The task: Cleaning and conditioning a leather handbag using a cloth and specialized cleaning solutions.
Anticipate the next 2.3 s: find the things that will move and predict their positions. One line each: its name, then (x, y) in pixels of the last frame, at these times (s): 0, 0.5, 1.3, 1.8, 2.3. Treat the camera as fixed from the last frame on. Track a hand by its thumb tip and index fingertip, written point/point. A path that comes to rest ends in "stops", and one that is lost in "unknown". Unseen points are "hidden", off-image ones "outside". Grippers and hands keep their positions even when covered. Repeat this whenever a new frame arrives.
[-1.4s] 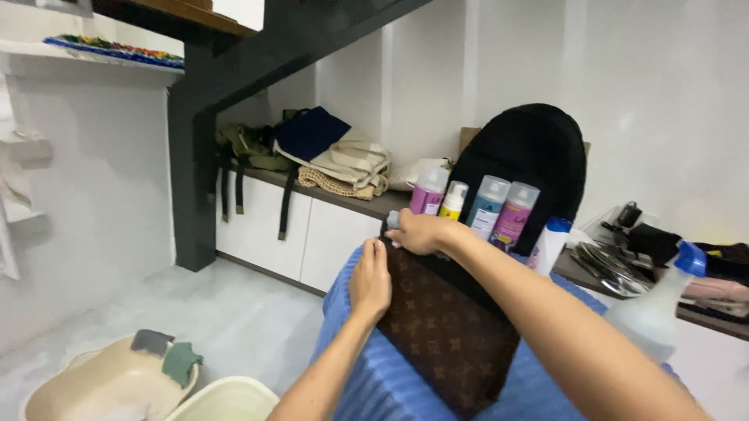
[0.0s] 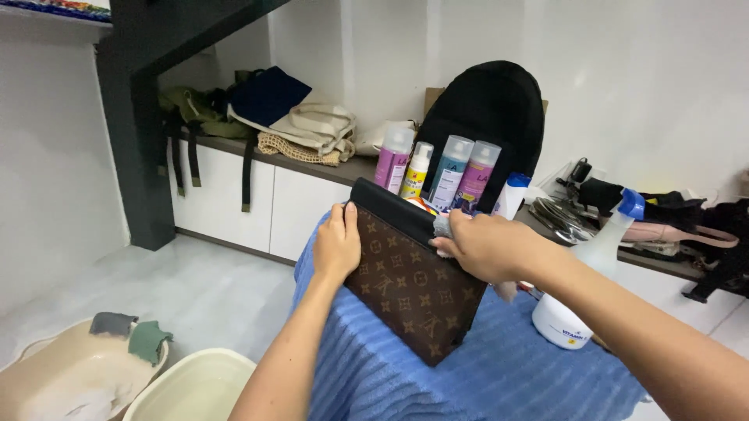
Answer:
brown monogram leather clutch bag: (412, 276) (408, 268) (406, 281) (401, 283) (411, 255)
small gray cleaning cloth: (444, 228) (425, 214) (349, 177) (349, 172) (380, 290)
left hand: (349, 205)/(351, 216) (342, 206)/(345, 214) (334, 206)/(345, 221) stops
right hand: (435, 246)/(460, 238) (415, 219)/(440, 220) (342, 175)/(361, 187) (347, 180)/(364, 186) (380, 336)/(365, 307)

